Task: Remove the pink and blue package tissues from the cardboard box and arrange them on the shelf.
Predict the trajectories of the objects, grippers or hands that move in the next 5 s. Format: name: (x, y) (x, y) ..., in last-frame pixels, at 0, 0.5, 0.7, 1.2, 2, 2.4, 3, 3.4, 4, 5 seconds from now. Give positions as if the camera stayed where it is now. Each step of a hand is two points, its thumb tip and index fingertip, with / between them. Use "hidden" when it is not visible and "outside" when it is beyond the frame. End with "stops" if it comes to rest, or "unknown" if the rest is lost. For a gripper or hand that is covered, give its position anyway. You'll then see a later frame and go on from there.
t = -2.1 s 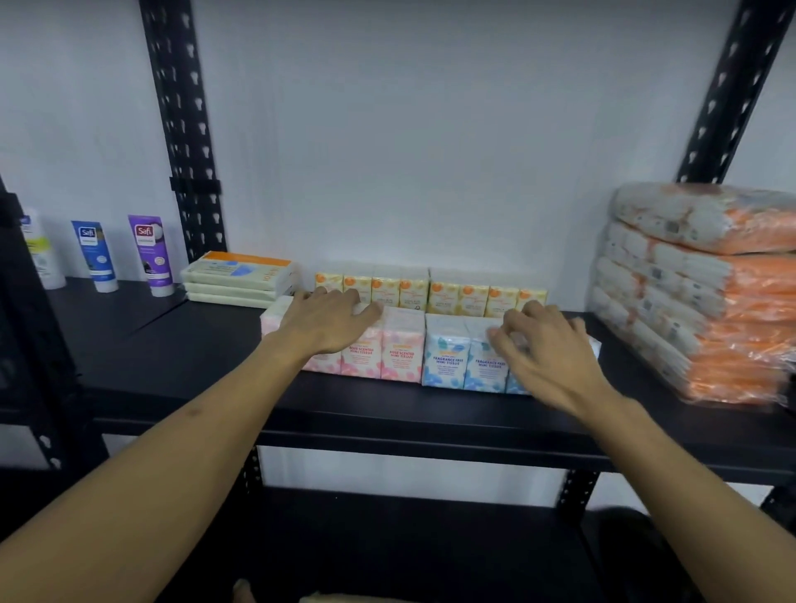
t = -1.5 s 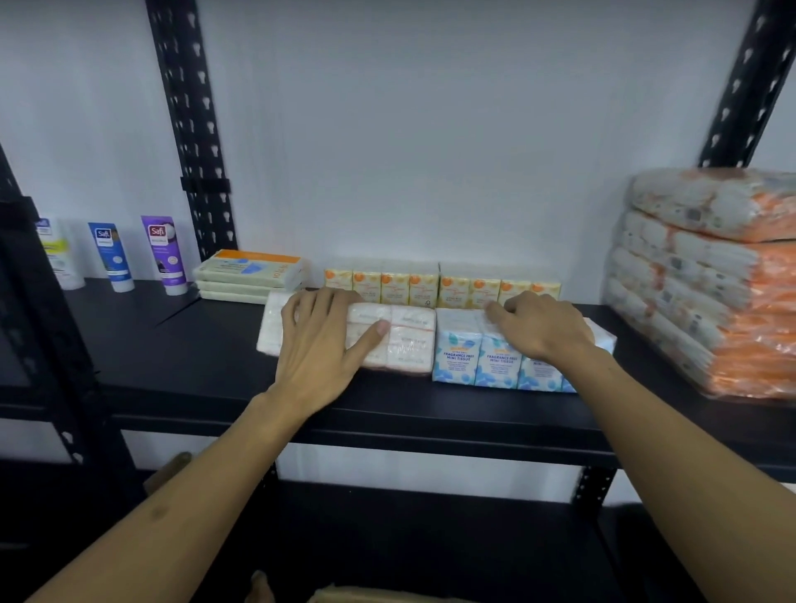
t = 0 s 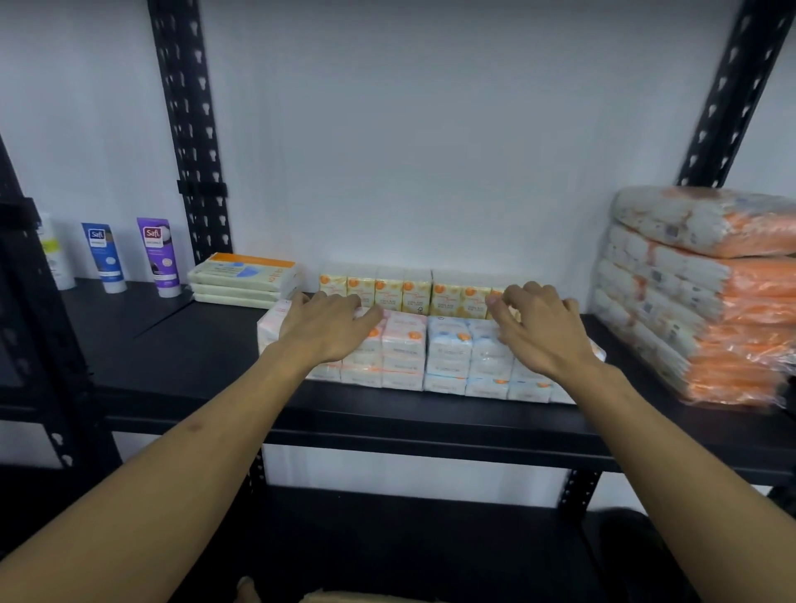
pink tissue multipack: (342, 346) (344, 336) (342, 336) (344, 351) (360, 295) (354, 301) (358, 340) (363, 334) (372, 307) (366, 311)
blue tissue multipack: (512, 359) (514, 350) (516, 349) (522, 366) (514, 297) (521, 324) (528, 367) (516, 346) (494, 313) (495, 320)
left hand: (380, 302)/(359, 314) (379, 310)/(352, 309) (378, 318)/(350, 315) (381, 362)/(360, 317) (381, 225)/(358, 207) (313, 228)/(314, 218) (299, 333)/(280, 302) (381, 344)/(369, 302) (385, 316)/(373, 281) (395, 375)/(385, 375)
right hand: (495, 297)/(502, 321) (493, 314)/(505, 325) (494, 320)/(508, 326) (490, 358)/(513, 344) (511, 230)/(538, 196) (573, 258)/(584, 265) (567, 359)/(591, 332) (476, 364)/(496, 313) (460, 328)/(480, 289) (501, 383)/(504, 396)

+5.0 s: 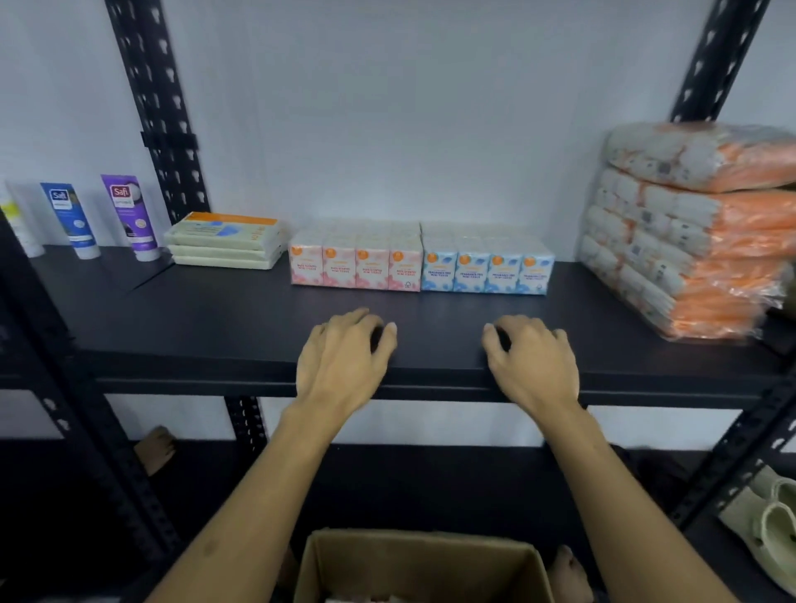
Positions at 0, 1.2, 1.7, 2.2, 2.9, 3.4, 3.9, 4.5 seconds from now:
left hand: (388, 325)/(377, 326) outside outside/(346, 584) outside outside outside outside outside
right hand: (493, 327)/(495, 341) outside outside outside outside outside outside outside

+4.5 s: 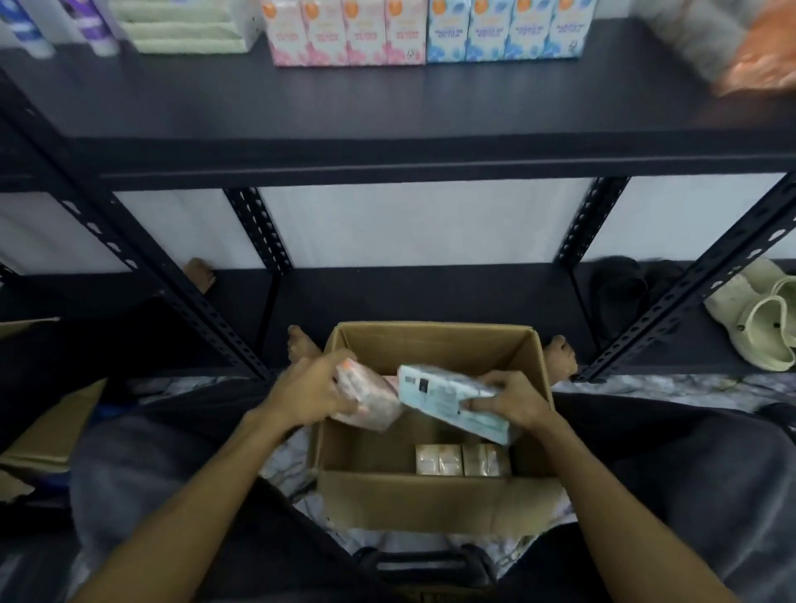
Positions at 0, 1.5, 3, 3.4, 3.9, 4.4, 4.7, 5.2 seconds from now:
pink tissue multipack: (363, 395) (313, 66) (329, 45) (328, 46) (327, 49) (323, 41) (324, 51) (324, 52)
blue tissue multipack: (454, 403) (525, 46) (525, 36) (522, 33) (526, 45) (529, 42) (530, 43) (525, 32)
left hand: (365, 410)/(358, 366) outside (369, 35)/(357, 15) (372, 37)/(359, 15) outside (372, 13)/(345, 5) (378, 50)/(348, 19) (382, 55)/outside
right hand: (465, 410)/(474, 394) outside/(524, 5) (505, 16)/(528, 22) outside/(532, 20) outside/(511, 29) outside/(514, 33) outside/(516, 35) (503, 30)/(513, 23)

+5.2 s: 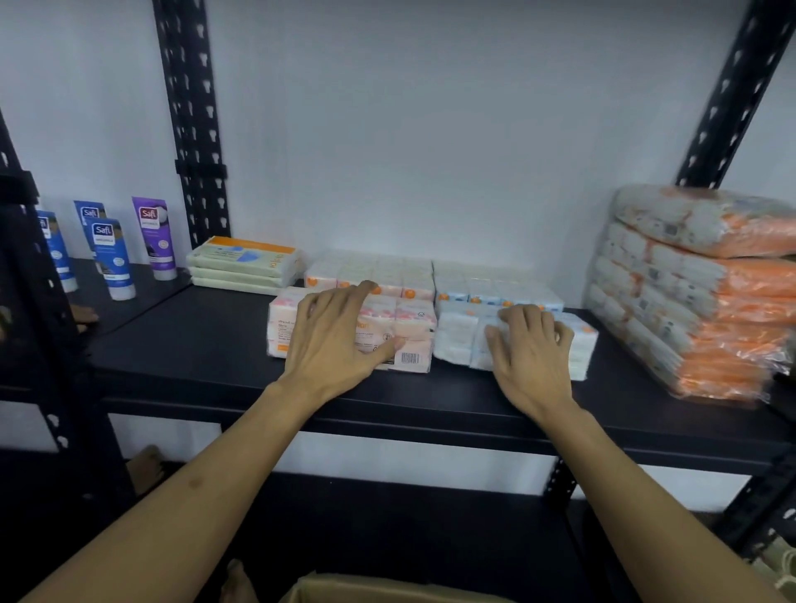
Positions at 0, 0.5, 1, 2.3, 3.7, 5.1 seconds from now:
pink tissue multipack: (352, 329) (353, 333) (351, 323) (354, 327) (353, 326) (360, 315)
blue tissue multipack: (515, 339) (515, 344) (515, 344) (519, 310) (513, 343) (510, 329)
left hand: (400, 339)/(370, 286) (394, 267)/(370, 289) (385, 307)/(363, 299) (400, 335)/(374, 299) (400, 334)/(375, 300) (409, 333)/(389, 286)
right hand: (497, 332)/(503, 325) (495, 289)/(500, 290) (494, 300)/(500, 328) (474, 260)/(490, 230) (483, 363)/(500, 306) (481, 350)/(498, 302)

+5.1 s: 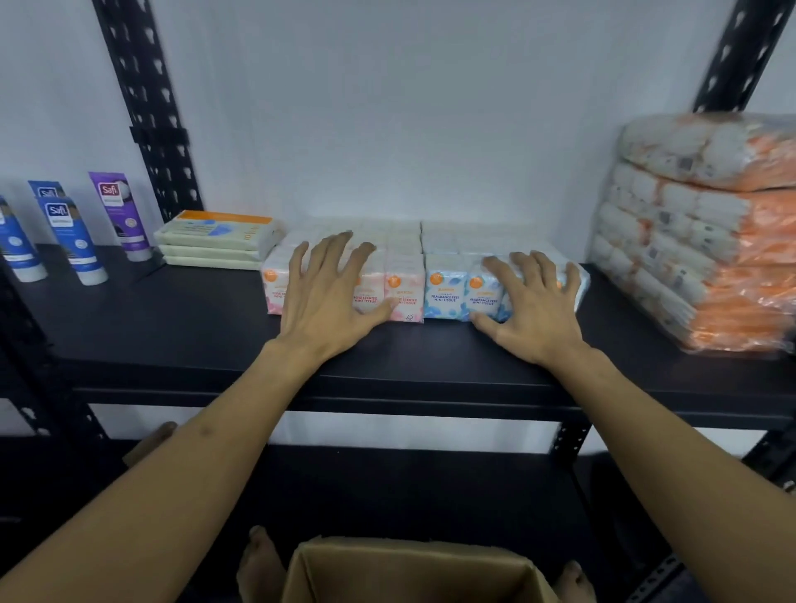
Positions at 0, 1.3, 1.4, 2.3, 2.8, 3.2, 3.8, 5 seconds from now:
pink tissue multipack: (343, 285) hidden hidden hidden hidden hidden (349, 263) (349, 263)
blue tissue multipack: (505, 290) hidden hidden hidden hidden hidden (505, 266) (505, 266)
pink tissue multipack: hidden outside outside outside outside outside outside (348, 299)
yellow tissue multipack: hidden outside outside outside outside outside outside (524, 321)
left hand: (392, 301)/(369, 250) outside outside outside outside outside outside/(362, 588) (315, 287)/(317, 278)
right hand: (473, 314)/(490, 260) outside outside outside outside outside outside (530, 333)/(527, 290)

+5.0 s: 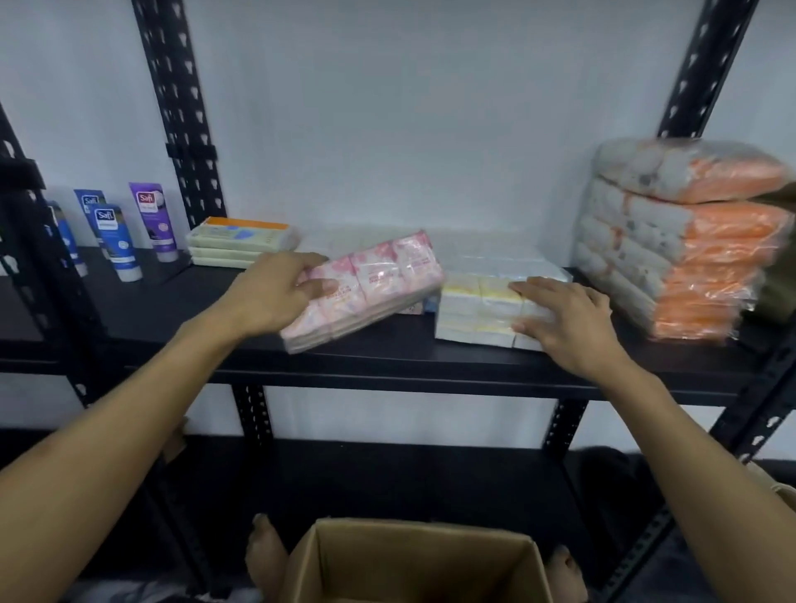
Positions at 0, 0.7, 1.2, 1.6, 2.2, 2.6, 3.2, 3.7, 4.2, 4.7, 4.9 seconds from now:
pink tissue multipack: (361, 292) (359, 308) (355, 309) (351, 308) (351, 307) (352, 309) (349, 312) stops
left hand: (335, 279)/(336, 273) (330, 272)/(353, 254) (393, 258)/(375, 233) (386, 302)/(363, 286) (387, 307)/(363, 287) (389, 251)/(358, 278) (370, 298)/(347, 288) (371, 303)/(348, 287) (374, 272)/(348, 286) (366, 275)/(343, 274) (363, 299)/(334, 287)
right hand: (515, 321)/(513, 285) (514, 326)/(509, 293) (476, 258)/(493, 260) (486, 264)/(502, 278) (489, 288)/(505, 298) (496, 257)/(509, 284) (489, 272)/(496, 282) (494, 289)/(505, 293) (497, 276)/(512, 272) (489, 277)/(502, 288) (489, 278)/(503, 287)

